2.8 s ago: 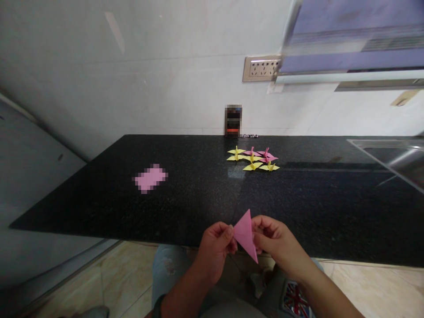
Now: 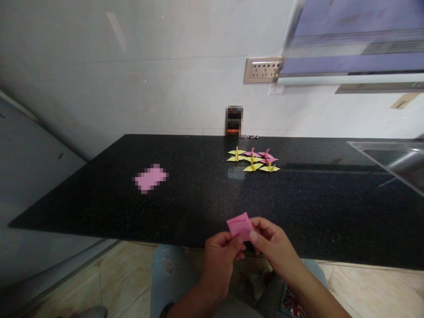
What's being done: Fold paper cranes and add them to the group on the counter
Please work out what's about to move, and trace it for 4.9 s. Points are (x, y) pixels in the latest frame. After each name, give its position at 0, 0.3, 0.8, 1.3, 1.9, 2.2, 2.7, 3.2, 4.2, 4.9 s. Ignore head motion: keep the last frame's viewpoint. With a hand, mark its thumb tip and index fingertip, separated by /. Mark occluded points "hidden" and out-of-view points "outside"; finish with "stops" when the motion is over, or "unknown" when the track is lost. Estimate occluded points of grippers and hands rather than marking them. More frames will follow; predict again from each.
pink folded origami paper: (240, 228) (244, 234) (248, 238) (248, 239) (246, 238) (236, 225) (238, 227) (240, 225) (243, 238) (237, 232)
left hand: (244, 234)/(245, 242) (250, 242)/(253, 251) (253, 248)/(255, 260) (249, 243)/(242, 250) (246, 237)/(244, 248) (236, 227)/(238, 232) (239, 230)/(243, 236) (246, 237)/(244, 255) (239, 234)/(242, 246) (232, 227)/(238, 228)
right hand: (250, 230)/(244, 230) (245, 233)/(247, 238) (249, 223)/(249, 235) (248, 226)/(250, 239) (246, 227)/(244, 234) (236, 236)/(235, 238) (241, 233)/(242, 238) (239, 234)/(241, 243) (246, 232)/(249, 242) (246, 226)/(248, 226)

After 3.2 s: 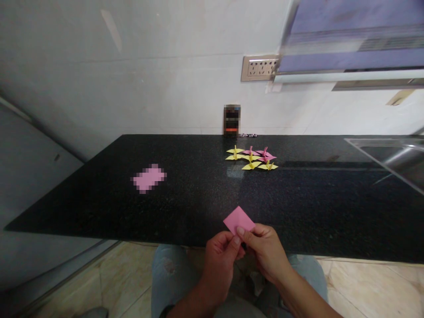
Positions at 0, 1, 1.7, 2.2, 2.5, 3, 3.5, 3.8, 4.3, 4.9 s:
pink folded origami paper: (238, 223) (242, 236) (236, 230) (243, 232) stops
left hand: (245, 235)/(243, 253) (238, 233)/(241, 244) (231, 226)/(237, 226) (240, 246)/(242, 230) (243, 249)/(242, 231) (241, 249)/(242, 230) (240, 249)/(242, 231) (239, 248)/(241, 231) (237, 247)/(241, 232) (234, 244)/(240, 232)
right hand: (238, 233)/(240, 241) (245, 230)/(248, 240) (244, 224)/(246, 224) (248, 224)/(249, 222) (253, 225)/(252, 221) (251, 229)/(245, 223) (251, 228)/(248, 224) (250, 227)/(247, 230) (250, 231)/(242, 230) (251, 235)/(241, 232)

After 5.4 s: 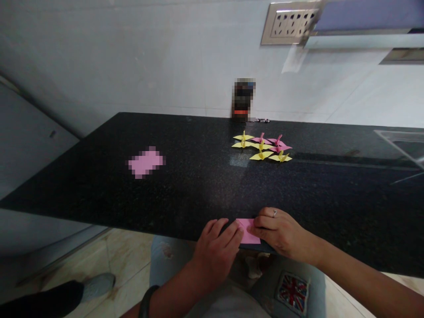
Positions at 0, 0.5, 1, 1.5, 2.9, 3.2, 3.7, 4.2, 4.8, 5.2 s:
left hand: (238, 246)/(245, 231) (239, 248)/(245, 231) (257, 259)/(246, 222) (254, 262)/(242, 221) (249, 261)/(247, 235) (248, 257)/(252, 236) (234, 243)/(246, 232) (234, 244)/(246, 234) stops
right hand: (258, 238)/(247, 233) (263, 253)/(251, 233) (264, 254)/(250, 233) (263, 253)/(250, 233) (263, 235)/(252, 222) (262, 237)/(251, 226) (259, 230)/(253, 229) (262, 235)/(250, 228) (257, 229)/(252, 226) (257, 231)/(251, 229)

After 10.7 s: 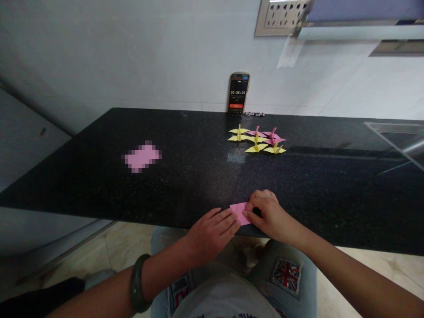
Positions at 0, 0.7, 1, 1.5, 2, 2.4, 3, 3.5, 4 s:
pink folded origami paper: (240, 214) (241, 213) (240, 212) (241, 212) (243, 224) (243, 222) (240, 215) (242, 215) (236, 221)
left hand: (232, 237)/(243, 227) (237, 236)/(245, 224) (239, 235)/(246, 223) (239, 236)/(246, 224) (234, 225)/(238, 224) (237, 219)/(239, 222) (231, 216)/(234, 213) (237, 235)/(240, 219) (232, 220)/(235, 221)
right hand: (247, 212)/(249, 214) (249, 208)/(250, 211) (250, 219)/(242, 208) (252, 225)/(248, 202) (258, 240)/(254, 206) (245, 212)/(242, 210) (242, 206)/(240, 209) (246, 208)/(243, 205) (245, 217)/(246, 211)

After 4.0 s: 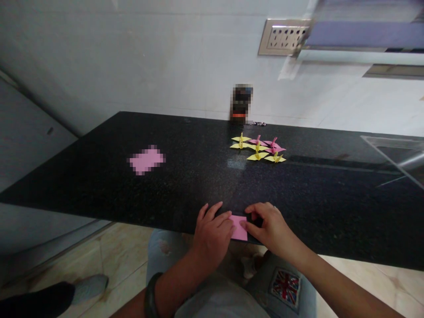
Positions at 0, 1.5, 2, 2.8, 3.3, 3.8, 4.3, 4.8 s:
left hand: (234, 226)/(236, 226) (229, 233)/(235, 224) (229, 234)/(234, 224) (230, 236)/(235, 226) (231, 240)/(241, 228) (233, 235)/(242, 223) (233, 236)/(238, 220) (236, 239)/(238, 221)
right hand: (246, 223)/(247, 217) (245, 231)/(246, 238) (246, 232)/(245, 236) (248, 232)/(244, 234) (249, 233)/(245, 235) (249, 233)/(245, 233) (241, 242)/(236, 221) (245, 251)/(242, 228)

